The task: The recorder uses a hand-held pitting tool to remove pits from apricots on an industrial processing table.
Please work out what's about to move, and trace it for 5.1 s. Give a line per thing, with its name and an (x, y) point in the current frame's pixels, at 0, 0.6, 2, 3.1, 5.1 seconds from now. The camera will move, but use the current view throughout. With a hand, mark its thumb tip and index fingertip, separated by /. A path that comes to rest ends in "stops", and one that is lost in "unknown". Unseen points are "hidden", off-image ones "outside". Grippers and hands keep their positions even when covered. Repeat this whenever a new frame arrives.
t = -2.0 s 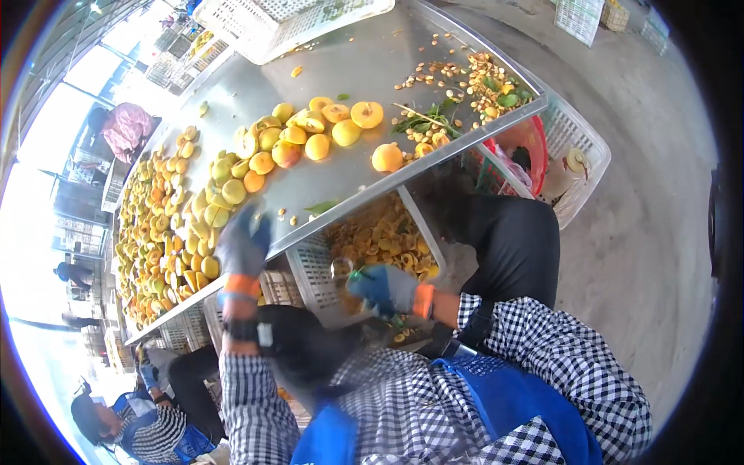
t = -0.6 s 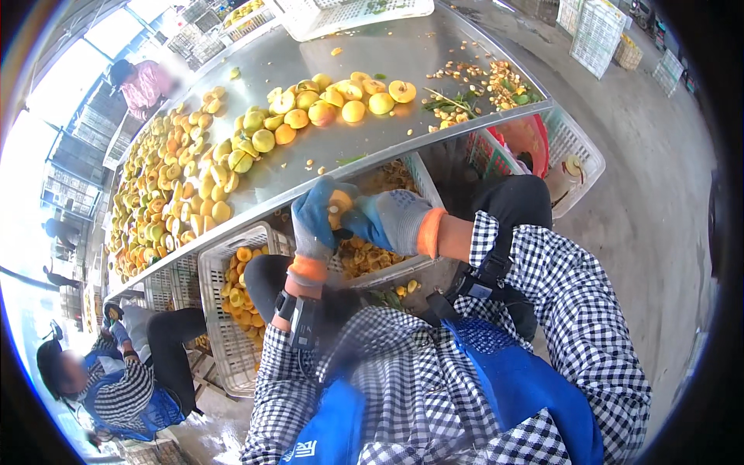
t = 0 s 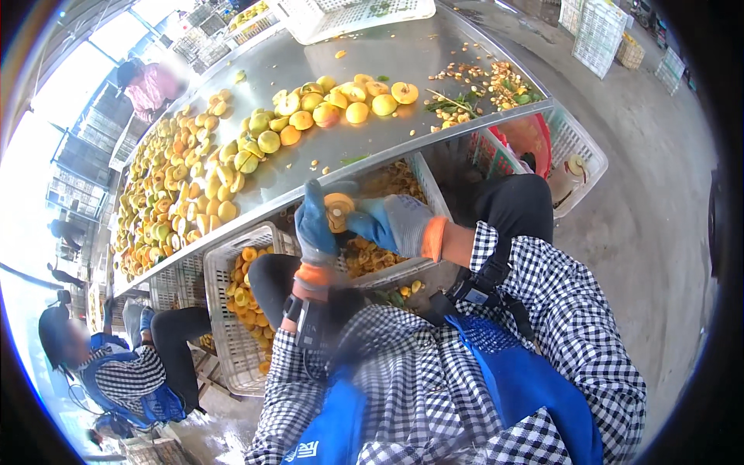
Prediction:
green-handled pitting tool: (348, 216) (350, 227) (355, 240) (376, 238) (345, 211)
orange apricot half: (337, 212) (339, 226) (345, 238) (295, 240) hidden
red-blushed apricot half: (327, 115) (327, 115) (327, 115) (327, 115) (334, 199)
left hand: (305, 185)/(343, 186) (343, 210)/(334, 180) (347, 213)/(349, 192) (279, 203)/(294, 213) (337, 191)/(335, 174)
right hand: (348, 218)/(353, 216) (357, 229)/(365, 216) (359, 242)/(374, 240) (370, 228)/(358, 268) (346, 215)/(346, 221)

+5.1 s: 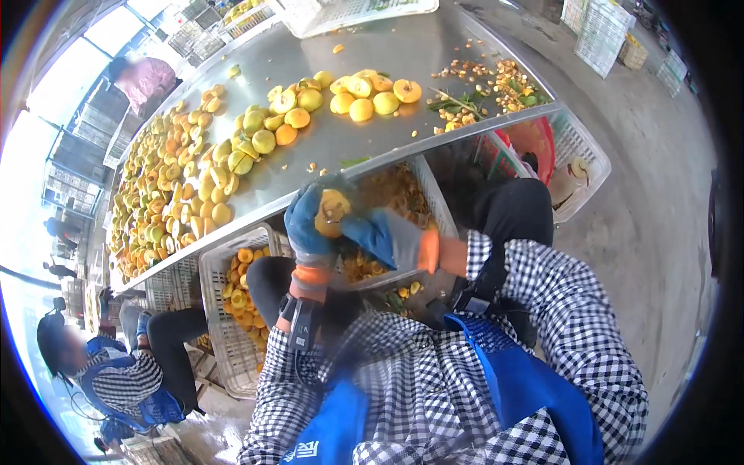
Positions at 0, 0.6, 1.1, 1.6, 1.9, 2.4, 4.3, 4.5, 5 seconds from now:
green-handled pitting tool: (344, 221) hidden hidden (373, 274) (373, 268) (367, 250) (363, 252) (374, 263) (382, 258)
red-blushed apricot half: (332, 213) (347, 244) (351, 246) (356, 249) (357, 247) (357, 217) hidden hidden hidden
yellow apricot half: (362, 109) (362, 109) (362, 109) (362, 109) (362, 109) (362, 109) (354, 230) (362, 232) (373, 223)
left hand: (336, 201)/(334, 182) (331, 224)/(346, 224) (342, 232)/(345, 225) (371, 221)/(374, 210) (373, 228)/(383, 219) (349, 191)/(370, 194) (347, 208)/(367, 214) (384, 233)/(373, 222) (371, 204)/(380, 207)
right hand: (345, 226)/(345, 230) (344, 279)/(340, 260) (350, 288)/(334, 274) (356, 262)/(358, 283) (366, 245)/(359, 283) (360, 233)/(353, 271) (361, 251)/(349, 255) (370, 251)/(354, 252) (367, 255)/(357, 261)

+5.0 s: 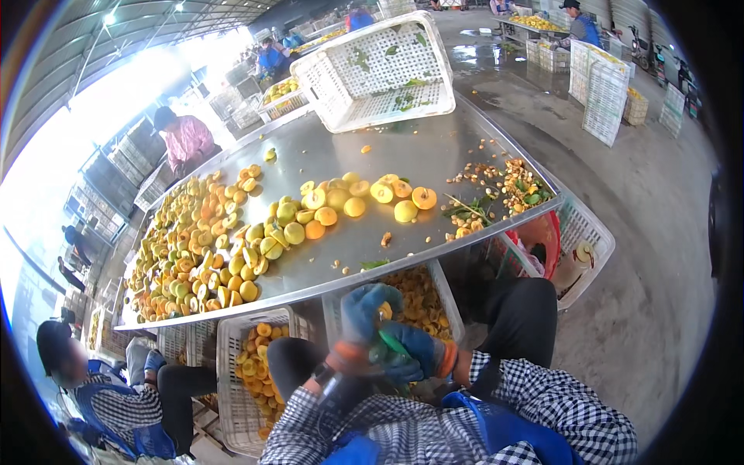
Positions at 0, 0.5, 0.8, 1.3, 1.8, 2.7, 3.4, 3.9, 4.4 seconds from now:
green-handled pitting tool: (391, 341) (367, 313) (440, 178) (406, 206) (372, 266) (374, 334) (378, 354) (381, 367) (395, 346)
large orange apricot half: (424, 198) (424, 198) (430, 197) (399, 221) (330, 279) (356, 317) (362, 335) (376, 350) hidden
yellow-green apricot half: (406, 212) (406, 212) (406, 212) (382, 239) (373, 248) stops
yellow apricot half with pit: (381, 193) (381, 193) (381, 193) (373, 217) (335, 249) stops
left hand: (384, 294)/(392, 296) (246, 317)/(247, 318) (324, 246)/(322, 229) (363, 227)/(363, 214) (352, 269)/(344, 252) (353, 298)/(364, 297) (349, 314)/(355, 311) (384, 339)/(388, 333) (273, 303)/(263, 292)
right hand: (378, 337)/(368, 342) (358, 314)/(366, 313) (424, 191)/(430, 187) (401, 219)/(406, 210) (370, 273)/(374, 267) (363, 333)/(371, 343) (357, 352)/(353, 351) (373, 366)/(364, 373) (390, 354)/(392, 353)

